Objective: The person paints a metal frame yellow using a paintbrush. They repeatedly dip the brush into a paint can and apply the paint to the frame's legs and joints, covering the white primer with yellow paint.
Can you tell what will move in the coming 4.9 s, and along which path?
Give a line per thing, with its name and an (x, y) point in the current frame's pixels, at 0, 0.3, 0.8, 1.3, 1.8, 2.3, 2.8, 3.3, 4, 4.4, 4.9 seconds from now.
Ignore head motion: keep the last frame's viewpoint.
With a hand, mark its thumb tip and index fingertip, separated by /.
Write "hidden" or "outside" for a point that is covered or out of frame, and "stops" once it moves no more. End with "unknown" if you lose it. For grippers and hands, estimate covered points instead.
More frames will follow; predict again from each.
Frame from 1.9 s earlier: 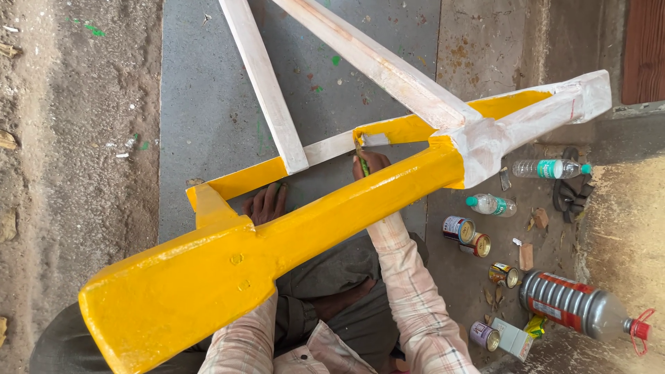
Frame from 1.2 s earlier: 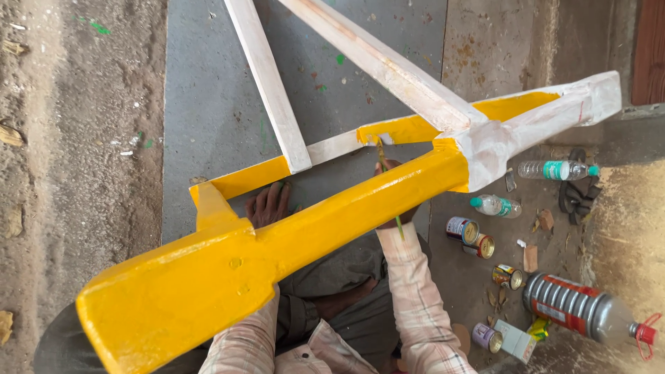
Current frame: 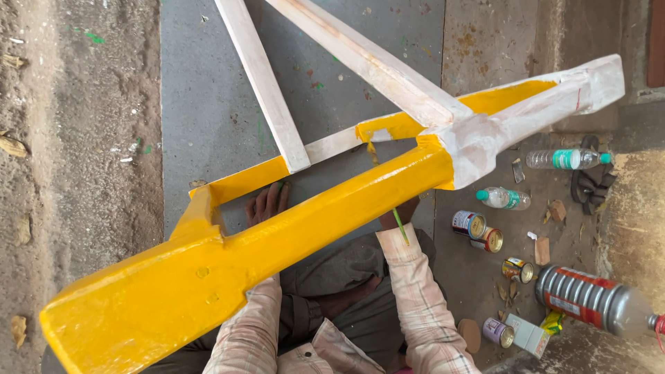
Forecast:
paintbrush with green handle: (388, 191) (388, 191) (391, 207) (384, 191) (465, 198) (458, 196) (468, 215) (439, 224) (400, 194) (397, 186) (390, 179)
left hand: (292, 208)/(286, 183) (293, 208)/(287, 182) (291, 208)/(286, 183) (292, 206)/(285, 182) (289, 210)/(278, 199) (291, 209)/(282, 197) (290, 208)/(278, 199) (293, 205)/(286, 188) stops
right hand: (375, 174)/(377, 166) (375, 172)/(384, 163) (382, 184)/(393, 171) (376, 180)/(379, 171) (454, 180)/(456, 179) (441, 177)/(442, 177) (456, 197)/(458, 197) (419, 206)/(427, 199) (376, 173)/(382, 165) (379, 166)/(383, 159) (373, 162)/(377, 157)

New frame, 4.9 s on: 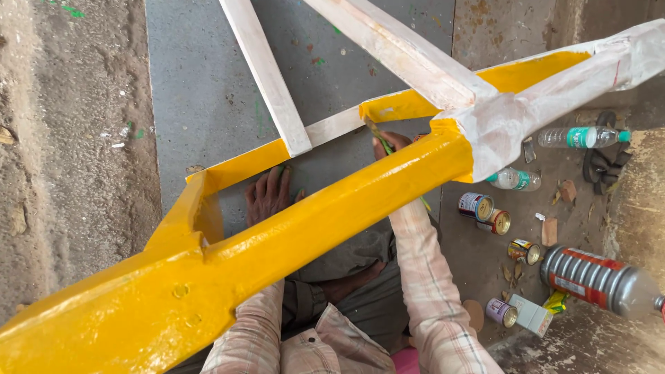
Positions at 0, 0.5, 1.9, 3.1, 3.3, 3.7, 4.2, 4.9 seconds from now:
paintbrush with green handle: (396, 161) (403, 165) (414, 192) (393, 146) (413, 157) (375, 144) (443, 193) (386, 163)
left hand: (303, 196)/(287, 170) (303, 195)/(287, 168) (303, 196)/(286, 169) (304, 195)/(287, 169) (304, 194)/(288, 168) (294, 195)/(288, 168) (292, 183)/(286, 167) (291, 185)/(286, 166)
right hand: (377, 144)/(382, 138) (391, 148)/(394, 138) (400, 172)/(415, 156) (377, 127)/(384, 116) (401, 132)/(410, 121) (367, 132)/(373, 123) (440, 159)/(451, 146) (371, 142)/(383, 130)

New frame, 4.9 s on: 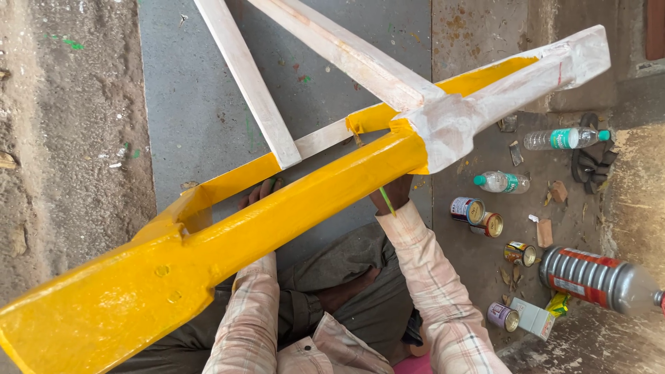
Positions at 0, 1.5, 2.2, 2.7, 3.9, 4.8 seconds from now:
paintbrush with green handle: (374, 171) (431, 193) (367, 174) (450, 189) (406, 214) (429, 176)
left hand: (285, 198)/(280, 180) (290, 204)/(282, 186) (293, 202)/(283, 184) (291, 203)/(278, 184) (260, 235)/(252, 213) (253, 241)/(240, 202)
right hand: (359, 152)/(369, 140) (418, 166)/(426, 162) (373, 154)/(372, 131) (439, 158)/(450, 151) (404, 202)/(401, 197) (426, 155)/(425, 155)

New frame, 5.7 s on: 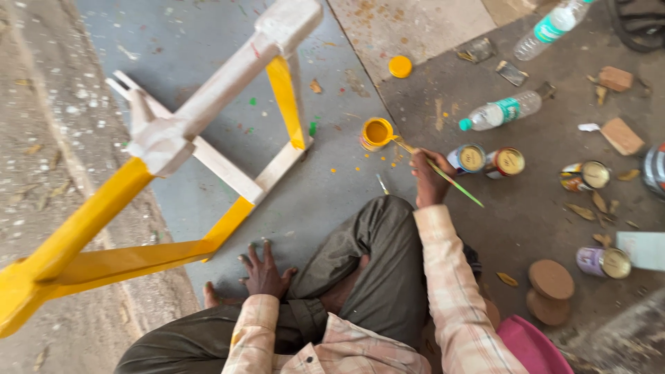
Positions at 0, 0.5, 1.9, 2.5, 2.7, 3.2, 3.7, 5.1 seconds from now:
paintbrush with green handle: (435, 167) (368, 160) (360, 133) (361, 118) (347, 130) (350, 139) (355, 130) (398, 110)
right hand: (418, 150)/(419, 148) (357, 155)/(361, 141) (359, 123)/(358, 115) (361, 114)/(361, 104) (340, 129)/(342, 115) (338, 133)/(346, 121) (336, 119)/(343, 107) (389, 102)/(394, 86)

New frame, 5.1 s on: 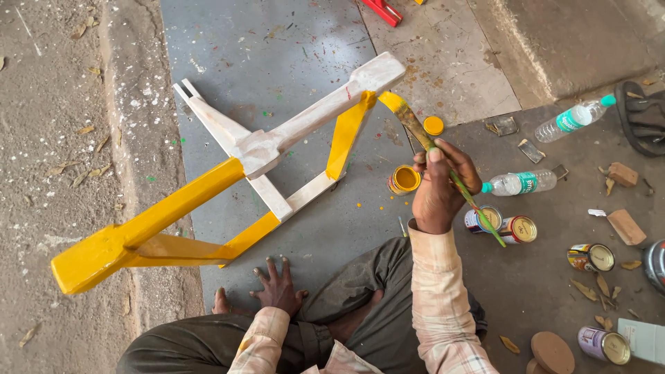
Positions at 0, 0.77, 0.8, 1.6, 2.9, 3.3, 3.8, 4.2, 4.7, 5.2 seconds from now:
paintbrush with green handle: (442, 163) (386, 189) (381, 187) (348, 199) (391, 185) (377, 190) (352, 201) (434, 215) (434, 194) (431, 190)
right hand: (436, 154)/(440, 142) (380, 172)/(387, 163) (375, 172)/(380, 164) (339, 181)/(346, 170) (390, 165)/(395, 150) (377, 174)/(379, 160) (350, 177)/(347, 166) (430, 195)/(429, 187) (420, 177)/(425, 176) (415, 177)/(421, 176)

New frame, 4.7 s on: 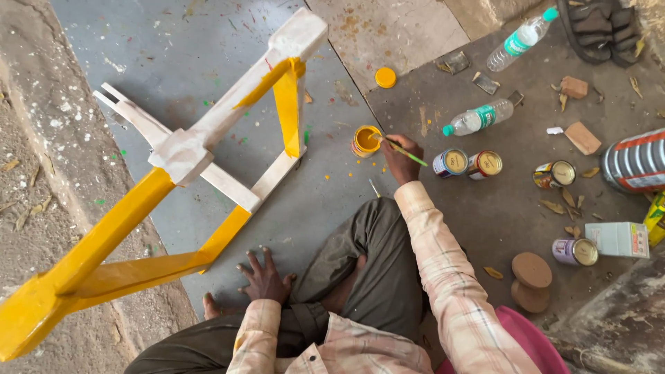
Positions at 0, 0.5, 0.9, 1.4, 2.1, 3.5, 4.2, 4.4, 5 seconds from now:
paintbrush with green handle: (398, 149) (395, 145) (406, 156) (425, 164) (355, 148) (321, 159) (337, 152) (326, 148) (329, 166)
left hand: (293, 278)/(266, 248) (293, 278)/(266, 249) (293, 278)/(266, 249) (295, 275)/(267, 246) (302, 271)/(273, 243) (308, 268)/(277, 240) stops
right hand: (381, 135)/(387, 132) (377, 136)/(382, 134) (390, 147)/(393, 143) (409, 150)/(411, 146) (346, 149)/(345, 132) (317, 171)/(312, 156) (329, 157)/(327, 143) (319, 158)/(315, 144) (319, 174)/(318, 159)

